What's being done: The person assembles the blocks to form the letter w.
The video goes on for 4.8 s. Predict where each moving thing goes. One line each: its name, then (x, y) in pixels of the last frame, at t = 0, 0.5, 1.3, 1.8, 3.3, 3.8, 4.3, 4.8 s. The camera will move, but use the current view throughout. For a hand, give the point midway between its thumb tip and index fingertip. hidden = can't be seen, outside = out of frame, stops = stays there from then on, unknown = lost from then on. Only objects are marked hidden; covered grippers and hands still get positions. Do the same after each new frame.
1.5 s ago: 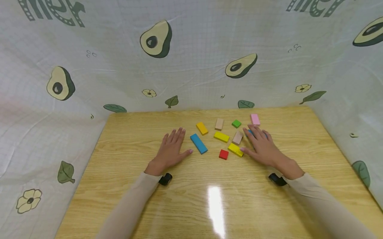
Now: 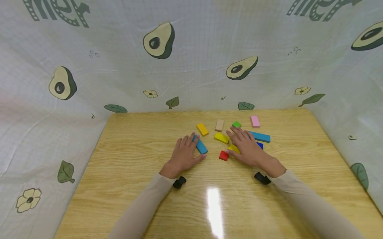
long light blue block: (200, 145) (200, 145) (199, 144) (198, 145) (165, 147) (159, 151) stops
yellow rectangular block: (221, 137) (221, 137) (221, 137) (221, 137) (221, 137) (221, 137) (219, 141) (215, 141)
right hand: (229, 142) (226, 141) (225, 142) (225, 142) (221, 143) (221, 143) (220, 143) (215, 142)

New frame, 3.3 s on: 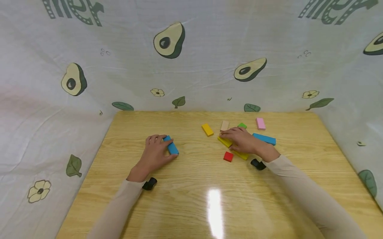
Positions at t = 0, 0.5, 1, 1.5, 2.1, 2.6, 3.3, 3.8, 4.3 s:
long light blue block: (171, 145) (165, 150) stops
yellow rectangular block: (225, 141) (225, 141) (224, 141) (220, 142) (203, 144) (194, 143) (183, 139) (173, 136) (167, 134)
left hand: (175, 149) (168, 154) stops
right hand: (227, 144) (227, 143) (226, 144) (221, 143) (202, 147) (192, 144) (180, 139) (170, 136) (165, 134)

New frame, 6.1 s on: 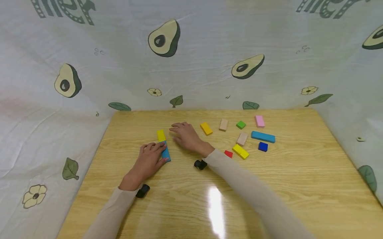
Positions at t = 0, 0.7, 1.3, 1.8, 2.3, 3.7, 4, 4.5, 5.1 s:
red square block: (228, 154) (228, 154) (228, 154) (228, 154) (228, 157) (195, 164) (187, 164) (179, 165) (176, 163)
left hand: (166, 154) (166, 153) (164, 147) (164, 147) unknown
right hand: (170, 134) (204, 137) (223, 156) (226, 160) (228, 160) (193, 167) (185, 168) (177, 168) (175, 166)

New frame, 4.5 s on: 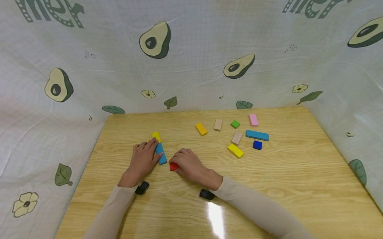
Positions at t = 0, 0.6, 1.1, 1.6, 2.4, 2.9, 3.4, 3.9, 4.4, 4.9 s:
yellow rectangular block: (235, 151) (235, 151) (235, 151) (235, 151) (235, 151) (235, 151) (233, 152) (213, 153) (194, 151) (185, 152)
right hand: (172, 169) (170, 167) (171, 165) (191, 153) (230, 149) (239, 149) (234, 154) (213, 154) (193, 154) (183, 154)

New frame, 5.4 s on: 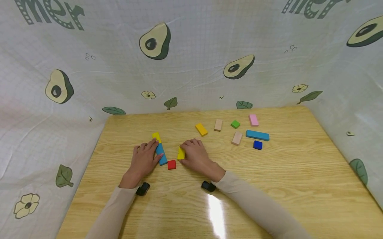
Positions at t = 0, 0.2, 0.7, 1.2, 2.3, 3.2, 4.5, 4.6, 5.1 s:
orange rectangular block: (202, 129) (202, 129) (202, 129) (202, 129) (201, 130) (203, 134) (189, 137) (187, 137) (184, 137)
right hand: (180, 155) (178, 155) (181, 153) (200, 139) (202, 130) (201, 135) (187, 138) (185, 138) (181, 138)

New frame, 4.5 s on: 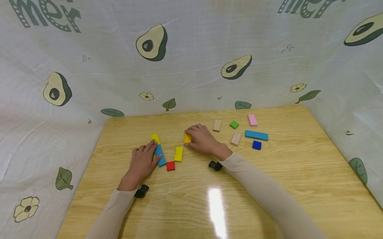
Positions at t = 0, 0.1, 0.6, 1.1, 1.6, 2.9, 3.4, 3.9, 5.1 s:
orange rectangular block: (187, 137) (186, 137) (182, 138) stops
left hand: (158, 151) (158, 151) (158, 151) (158, 151) (158, 151) (158, 151) (172, 149) (181, 150) (182, 151)
right hand: (185, 139) (184, 139) (180, 139) (179, 140) (178, 142) (208, 139) (231, 141) (249, 144) (259, 147)

